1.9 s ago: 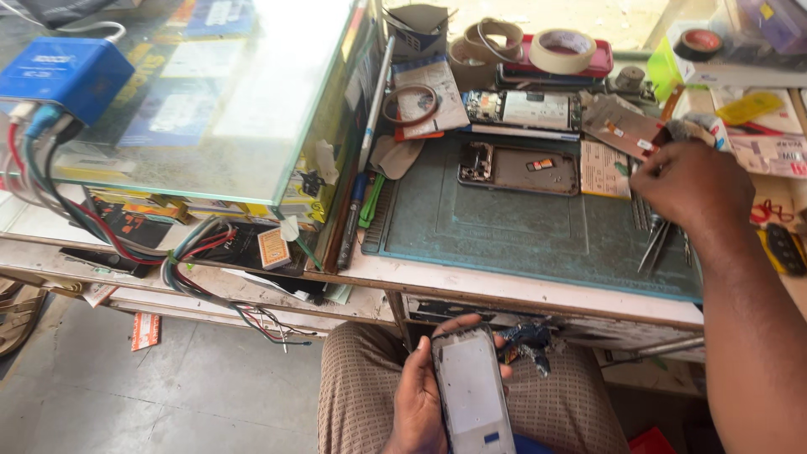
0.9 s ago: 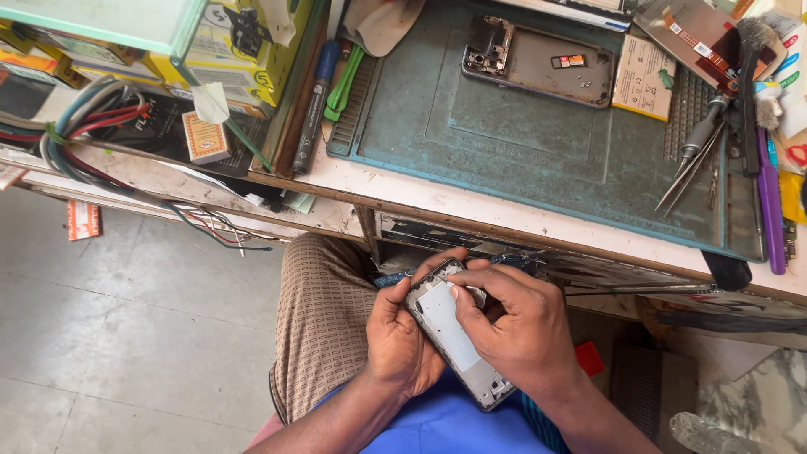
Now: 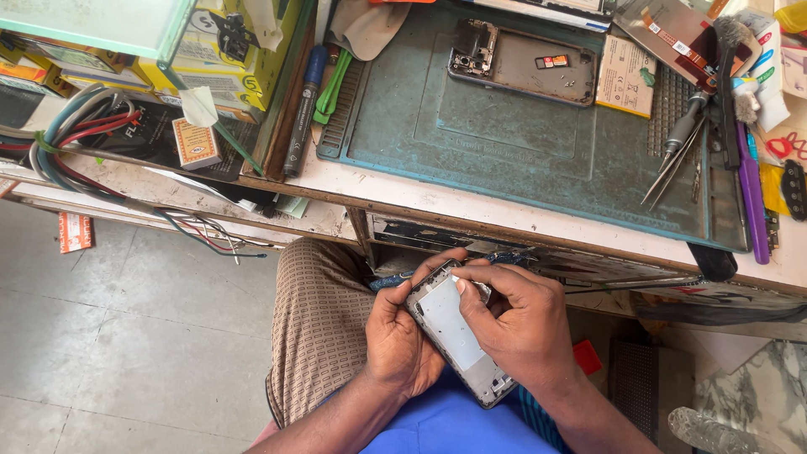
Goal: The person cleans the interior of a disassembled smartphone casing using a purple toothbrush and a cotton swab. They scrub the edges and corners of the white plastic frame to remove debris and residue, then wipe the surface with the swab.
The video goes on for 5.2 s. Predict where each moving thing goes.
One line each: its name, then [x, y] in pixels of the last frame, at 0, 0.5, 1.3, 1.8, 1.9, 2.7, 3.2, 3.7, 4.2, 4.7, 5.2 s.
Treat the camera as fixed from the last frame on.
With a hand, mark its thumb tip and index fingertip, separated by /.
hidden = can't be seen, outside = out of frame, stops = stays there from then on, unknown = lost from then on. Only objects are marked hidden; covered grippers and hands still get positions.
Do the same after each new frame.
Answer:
phone frame with white inner panel: [459, 335] [445, 336] [441, 338] [440, 340] [439, 338] [451, 339] [451, 339] [469, 343] [447, 338] [449, 336] [441, 346]
small broken blade piece: [456, 280] [435, 290] [422, 293] [421, 292] [424, 291] [441, 282] [507, 241] [584, 193] [618, 169] [651, 147] [651, 147]
left hand: [405, 281]/[461, 252] [400, 277]/[457, 251] [362, 266]/[454, 254] [360, 268]/[454, 255] [361, 268]/[453, 255] [371, 265]/[458, 256] [374, 264]/[459, 257] [392, 278]/[459, 257] [370, 282]/[434, 246] [374, 281]/[435, 241] [369, 292]/[430, 251]
right hand: [459, 289]/[455, 271] [440, 300]/[437, 281] [435, 307]/[432, 288] [435, 306]/[433, 288] [434, 307]/[432, 289] [448, 297]/[448, 276] [449, 299]/[449, 280] [595, 207]/[587, 190] [644, 158]/[647, 135] [528, 256]/[524, 243] [319, 17]/[325, 29]

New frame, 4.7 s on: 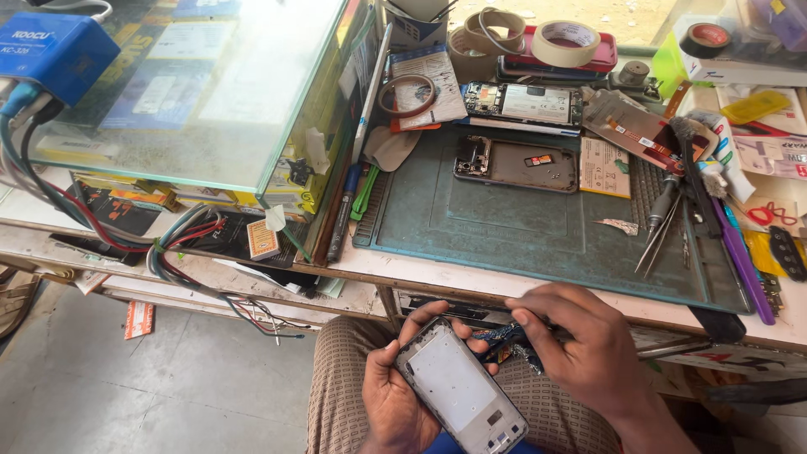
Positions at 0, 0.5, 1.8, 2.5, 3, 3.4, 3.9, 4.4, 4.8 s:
phone frame with white inner panel: [460, 388] [454, 398] [464, 401] [476, 413] [464, 409] [464, 394] [455, 410] [452, 382] [448, 368]
small white piece of tape: hidden hidden [459, 334] [444, 361] [442, 368] [456, 351] [422, 364] [421, 340] [419, 335]
left hand: [393, 339]/[443, 304] [389, 349]/[440, 313] [398, 333]/[465, 317] [448, 355]/[475, 339] [461, 390]/[464, 397] [463, 379]/[467, 380] [443, 378]/[443, 359] [439, 361]/[448, 320] [445, 345]/[448, 309]
right hand: [519, 312]/[514, 302] [348, 152]/[352, 157] [467, 330]/[480, 322] [455, 351]/[451, 327] [455, 361]/[462, 347] [474, 344]/[473, 332] [439, 355]/[442, 344] [498, 336]/[495, 299] [707, 243]/[706, 243]

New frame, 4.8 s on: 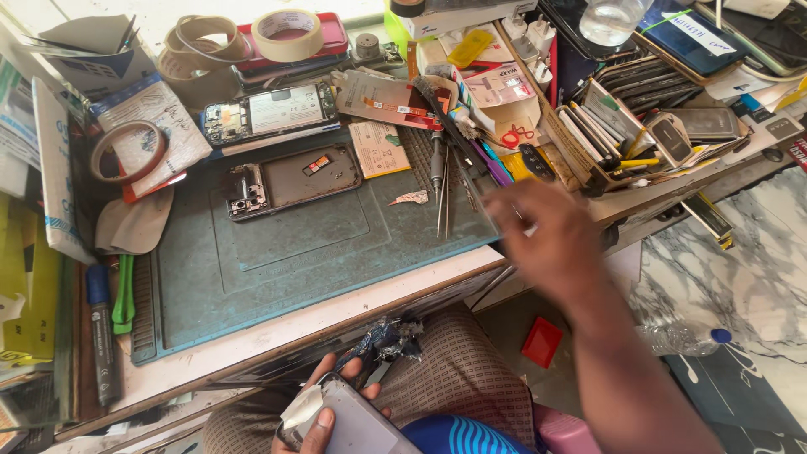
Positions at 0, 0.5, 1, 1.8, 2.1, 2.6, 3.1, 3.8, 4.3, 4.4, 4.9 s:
phone frame with white inner panel: [347, 422] [355, 429] [360, 437] [359, 436] [362, 432] [349, 423] [379, 420] [362, 419] [363, 424] stops
small white piece of tape: [301, 409] [306, 404] [307, 402] [305, 391] [307, 386] [297, 381] [323, 373] [319, 395] [351, 369] [358, 366] [396, 371]
small blue screwdriver: hidden hidden [515, 132] outside outside hidden hidden hidden hidden hidden hidden
left hand: [331, 405]/[323, 358] [331, 405]/[328, 355] [333, 405]/[333, 356] [326, 398]/[329, 344] [329, 395]/[332, 352] [318, 384]/[324, 352] [352, 370]/[368, 370] [334, 371]/[341, 329] stops
right hand: [489, 205]/[490, 204] [495, 158]/[503, 150] [520, 96]/[525, 90] outside outside [299, 369]/[274, 349] [333, 365]/[329, 354] [334, 383]/[334, 370] [365, 363]/[365, 349] [371, 359]/[372, 345] [404, 358]/[413, 363]

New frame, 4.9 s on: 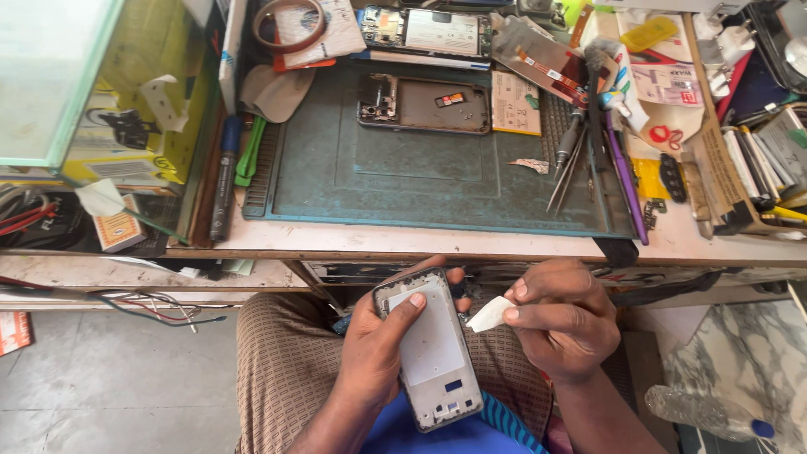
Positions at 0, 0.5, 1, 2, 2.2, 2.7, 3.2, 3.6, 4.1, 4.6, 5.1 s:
phone frame with white inner panel: [430, 351] [437, 350] [438, 357] [444, 369] [445, 365] [443, 358] [440, 361] [444, 358] [422, 305] [437, 192] [430, 181]
small white piece of tape: [489, 314] [446, 300] [426, 292] [443, 306] [438, 297] [445, 301] [436, 305] [439, 304] [381, 257] [373, 171] [371, 164]
left hand: [423, 295]/[438, 258] [430, 300]/[443, 262] [433, 304]/[446, 275] [448, 325]/[453, 322] [444, 315]/[450, 304] [442, 309]/[454, 305] [431, 311]/[444, 309] [435, 311]/[447, 304] [386, 268]/[403, 244] [336, 259]/[327, 232] [224, 212]/[221, 233]
right hand: [499, 305]/[512, 313] [459, 301]/[467, 289] [440, 291]/[446, 279] [446, 312]/[443, 297] [454, 302]/[444, 277] [455, 314]/[451, 282] [456, 316]/[450, 286] [449, 317]/[447, 283] [415, 374]/[451, 259] [463, 238]/[447, 139] [454, 222]/[441, 137]

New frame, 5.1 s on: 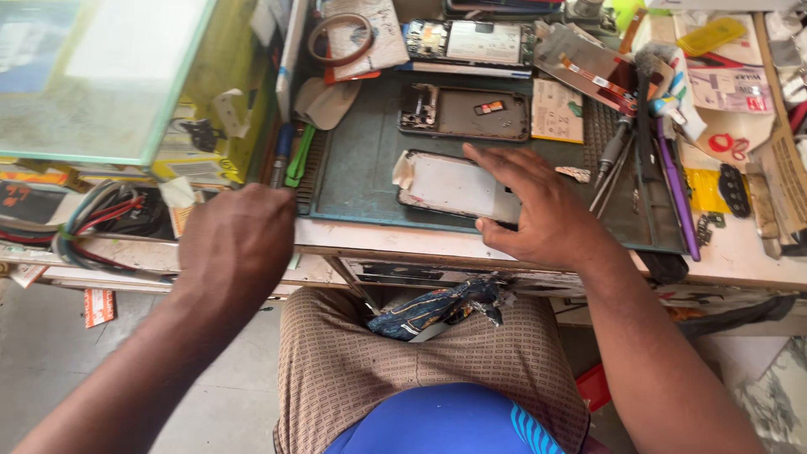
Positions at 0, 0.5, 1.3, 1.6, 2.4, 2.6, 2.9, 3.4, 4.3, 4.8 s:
wooden matchstick: hidden hidden [446, 258] [474, 209] [407, 171] [407, 170] [409, 170] [410, 170] [418, 159] [407, 170]
left hand: [271, 211]/[268, 230] [280, 254]/[285, 230] [422, 268]/[423, 257] [418, 235]/[411, 210] [388, 197]/[378, 190] [391, 196]/[379, 189] [394, 197]/[380, 191] [394, 198]/[381, 193] [388, 189]/[380, 193] [385, 187]/[378, 195]
right hand: [483, 228]/[472, 145] [484, 222]/[470, 149] [442, 282]/[438, 248] [463, 218]/[464, 211] [405, 180]/[407, 172] [406, 181]/[407, 171] [407, 181]/[408, 172] [408, 182]/[407, 172] [413, 169]/[416, 167] [407, 178]/[408, 171]

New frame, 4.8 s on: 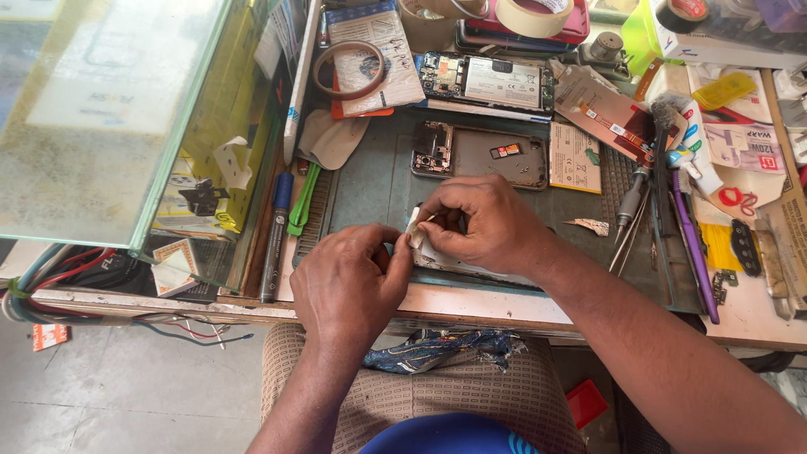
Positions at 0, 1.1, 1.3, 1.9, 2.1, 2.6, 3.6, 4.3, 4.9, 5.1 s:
phone frame with white inner panel: [464, 260] [464, 260] [464, 260] [464, 260] [464, 260] [464, 260] [464, 260] [484, 245] [491, 234] [494, 239]
small white piece of tape: [415, 228] [416, 230] [417, 229] [440, 305] [428, 293] [351, 208] [345, 187] [371, 189] stops
wooden matchstick: [426, 221] [429, 222] [435, 219] [453, 199] [455, 196] [457, 195] [616, 215] [616, 207] stops
left hand: [404, 240]/[393, 246] [408, 241]/[395, 245] [408, 241]/[395, 247] [421, 309]/[410, 304] [409, 298]/[400, 296] [351, 228]/[347, 236] [350, 202]/[337, 212] [389, 265]/[401, 238] [401, 262]/[406, 234] [413, 252]/[411, 238]
right hand: [426, 229]/[427, 221] [425, 234]/[426, 223] [430, 229]/[433, 221] [444, 210]/[447, 208] [449, 203]/[451, 200] [453, 200]/[460, 199] [617, 218]/[616, 207] [539, 292]/[569, 234] [534, 293]/[582, 207] [533, 294]/[575, 209]

